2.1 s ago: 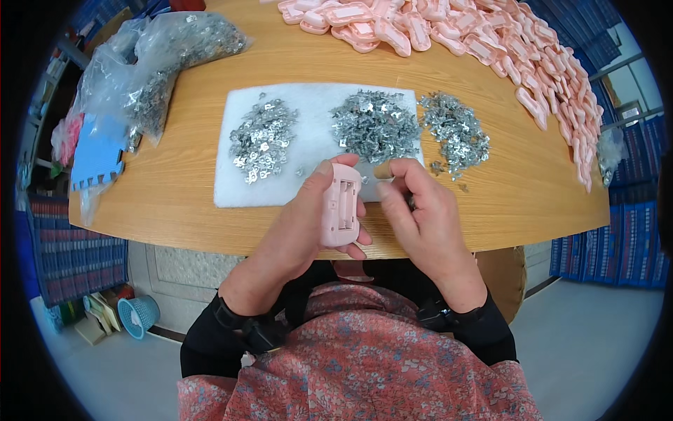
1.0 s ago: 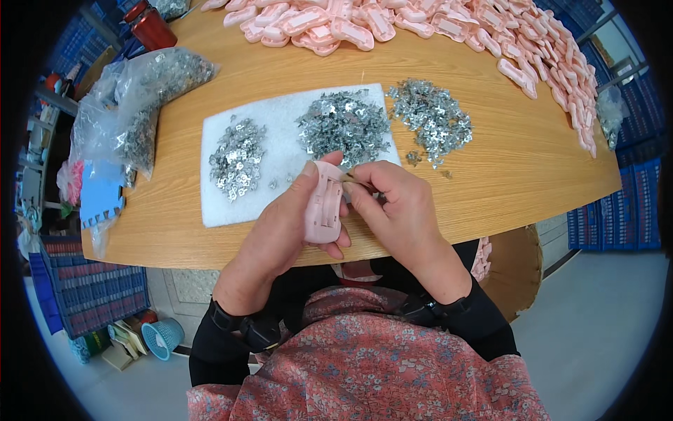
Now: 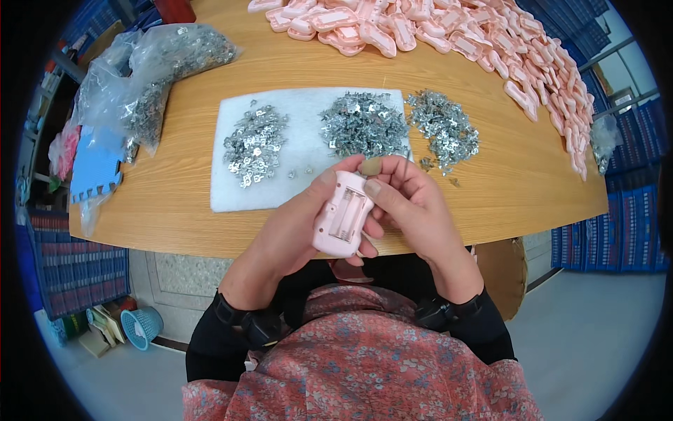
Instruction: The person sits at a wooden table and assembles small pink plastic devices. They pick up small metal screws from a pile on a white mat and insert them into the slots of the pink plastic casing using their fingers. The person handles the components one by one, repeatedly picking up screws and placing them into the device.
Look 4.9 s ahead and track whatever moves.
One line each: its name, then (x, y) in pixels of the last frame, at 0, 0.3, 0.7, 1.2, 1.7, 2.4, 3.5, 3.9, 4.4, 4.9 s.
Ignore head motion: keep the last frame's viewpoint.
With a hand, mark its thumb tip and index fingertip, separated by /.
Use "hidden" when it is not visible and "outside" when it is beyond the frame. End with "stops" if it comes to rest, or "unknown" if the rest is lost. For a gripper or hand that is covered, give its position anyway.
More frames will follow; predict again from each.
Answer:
pink plastic casing: (343, 215) (359, 218) (331, 212) (328, 222) (331, 226) (364, 255) (496, 269) hidden hidden hidden
pink plastic casing: hidden hidden hidden hidden hidden hidden hidden hidden (338, 37) (260, 147)
thin metal screwdriver: (405, 174) (408, 174) (408, 181) (396, 180) (395, 188) (433, 226) hidden hidden hidden (453, 206)
left hand: (330, 172)/(362, 167) (351, 205)/(358, 174) (342, 189)/(361, 191) (326, 189)/(364, 202) (333, 199)/(371, 212) (369, 227)/(403, 247) (346, 89)/(347, 102) (381, 50)/(388, 34) (340, 43)/(336, 33) (249, 107)/(289, 90)
right hand: (373, 185)/(367, 173) (376, 187)/(372, 176) (375, 189)/(369, 175) (359, 204)/(362, 195) (366, 204)/(361, 196) (403, 238)/(393, 223) (514, 264)/(512, 263) (533, 246)/(532, 244) (531, 236)/(530, 228) (432, 205)/(435, 196)

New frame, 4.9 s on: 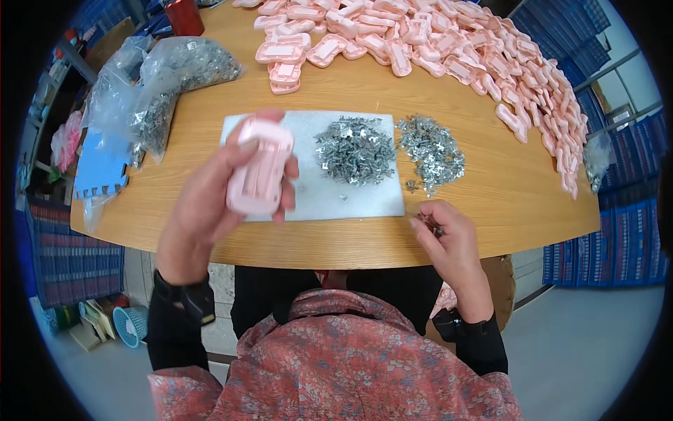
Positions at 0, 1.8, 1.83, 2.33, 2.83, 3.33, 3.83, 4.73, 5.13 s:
pink plastic casing: (260, 168) (320, 219) (320, 219) (324, 219) (323, 189) (344, 213) (347, 226) stops
thin metal screwdriver: (433, 226) (397, 202) (398, 201) (400, 209) (402, 205) (394, 205) (410, 207) (402, 218) (387, 215)
small metal contact piece: hidden (366, 214) (367, 213) (368, 216) (375, 215) (369, 227) (378, 211) (367, 212) hidden
left hand: (251, 133)/(287, 117) (314, 188)/(345, 184) (308, 182)/(345, 183) (306, 178)/(352, 183) (296, 159)/(338, 142) (323, 161)/(360, 158) (341, 197)/(369, 191) (345, 200)/(368, 195) (346, 201)/(368, 197)
right hand: (414, 225)/(417, 216) (370, 216)/(371, 216) (372, 216)/(373, 216) (372, 221)/(376, 217) (380, 217)/(376, 214) (375, 227)/(371, 222) (384, 219)/(386, 211) (377, 217)/(382, 207) (374, 217)/(379, 207)

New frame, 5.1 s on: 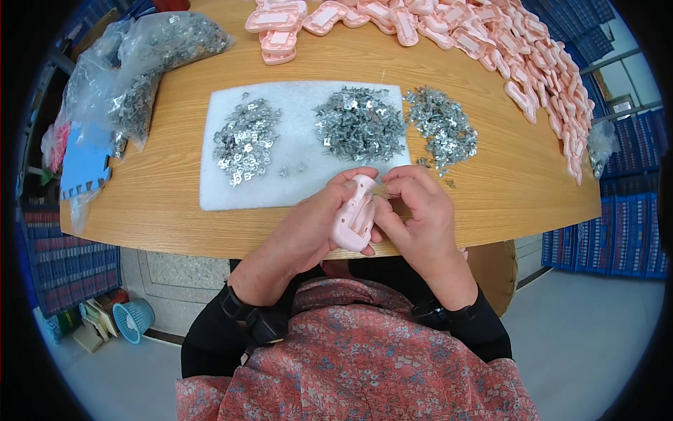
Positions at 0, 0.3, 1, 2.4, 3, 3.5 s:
pink plastic casing: (354, 213) (358, 212) (367, 231) (270, 244) (273, 226) (302, 225)
thin metal screwdriver: (397, 198) (384, 195) (415, 195) (362, 186) (340, 192) (319, 226)
left hand: (350, 182)/(374, 176) (352, 183)/(374, 177) (366, 217)/(373, 191) (255, 226)/(275, 199) (245, 193)/(288, 179) (279, 191)/(317, 181)
right hand: (383, 200)/(388, 189) (386, 203)/(391, 191) (382, 210)/(380, 205) (339, 188)/(340, 175) (304, 195)/(316, 191) (320, 222)/(321, 206)

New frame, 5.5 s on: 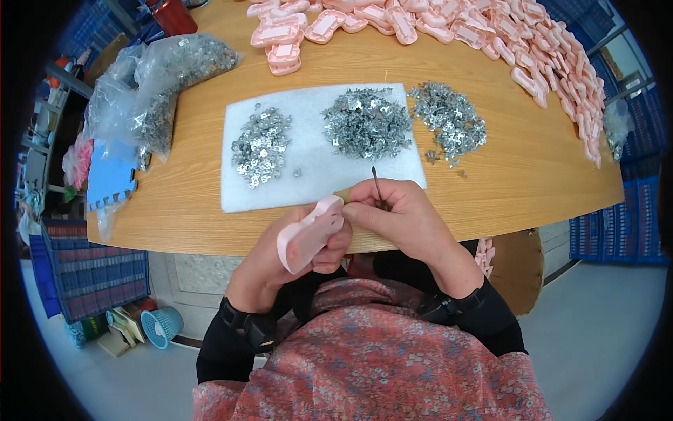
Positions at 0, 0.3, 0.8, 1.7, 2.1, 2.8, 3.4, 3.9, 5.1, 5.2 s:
pink plastic casing: (310, 234) (320, 229) (352, 239) (400, 271) (367, 218) (392, 208) (398, 200) (393, 208) (389, 226) (389, 227)
thin metal screwdriver: (377, 188) (387, 190) (419, 203) (449, 219) (471, 180) (474, 182) (470, 180) (460, 183) (402, 231) (401, 232)
small metal contact plate: hidden hidden hidden hidden (454, 171) (451, 167) (429, 188) (424, 185) hidden hidden
left hand: (331, 212)/(345, 220) (320, 193)/(356, 221) (367, 209)/(390, 244) (405, 291)/(424, 244) (375, 193)/(385, 180) (413, 192)/(416, 180) (422, 185)/(422, 166) (391, 165)/(418, 169) (387, 174)/(415, 188) (387, 176)/(415, 189)
right hand: (348, 210)/(341, 202) (360, 212)/(353, 197) (396, 227)/(381, 217) (433, 233)/(422, 227) (464, 178)/(467, 172) (453, 177)/(456, 175) (440, 192)/(441, 183) (434, 194)/(433, 191) (418, 230)/(409, 208) (419, 230)/(408, 207)

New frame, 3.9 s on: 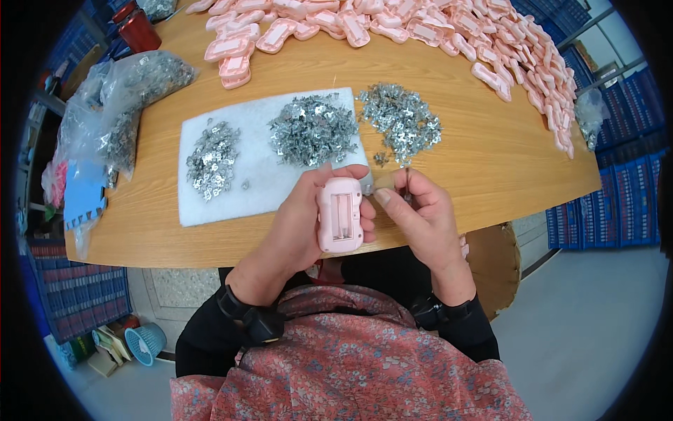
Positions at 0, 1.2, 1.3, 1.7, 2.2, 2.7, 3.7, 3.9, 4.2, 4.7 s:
pink plastic casing: (340, 215) (340, 232) (340, 234) (339, 237) (351, 242) (324, 224) (313, 224) (313, 222) (314, 218) (326, 226)
thin metal screwdriver: (407, 184) (349, 237) (349, 239) (358, 227) (398, 206) (398, 209) (384, 203) (357, 240) (368, 233) (386, 222)
left hand: (333, 171)/(365, 173) (332, 181)/(364, 192) (333, 182)/(364, 193) (330, 182)/(364, 198) (346, 216)/(361, 196) (329, 204)/(358, 204) (320, 199)/(355, 195) (318, 192)/(355, 195) (321, 194)/(356, 192) (329, 200)/(357, 221)
right hand: (379, 197)/(379, 195) (367, 235)/(354, 214) (368, 235)/(353, 212) (369, 228)/(355, 198) (366, 216)/(361, 207) (366, 210)/(362, 187) (356, 220)/(347, 210) (348, 239)/(347, 222) (350, 234)/(359, 215) (350, 217)/(361, 207)

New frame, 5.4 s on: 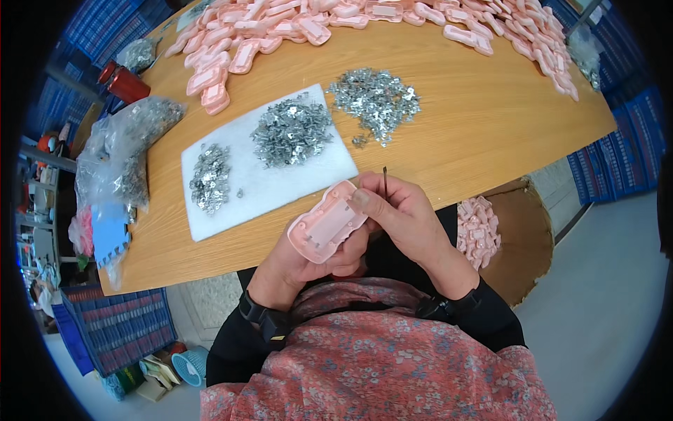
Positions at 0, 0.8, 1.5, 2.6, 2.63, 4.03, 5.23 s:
pink plastic casing: (244, 56) (245, 52) (246, 49) (263, 218) (264, 219) (281, 181) (300, 206)
thin metal screwdriver: (386, 184) hidden hidden (382, 155) (378, 157) (352, 168) (332, 171)
small metal contact piece: hidden hidden hidden hidden hidden (322, 172) (299, 184)
left hand: (334, 197)/(363, 217) (292, 200)/(320, 200) (250, 58)/(242, 49) (248, 193)/(271, 179) (249, 195)/(271, 182) (305, 188)/(294, 152) (276, 170)/(320, 172)
right hand: (358, 193)/(356, 200) (527, 230)/(527, 225) (440, 158)/(436, 168) (362, 158)/(366, 146) (354, 160)/(357, 147) (332, 179)/(332, 163) (307, 185)/(308, 169)

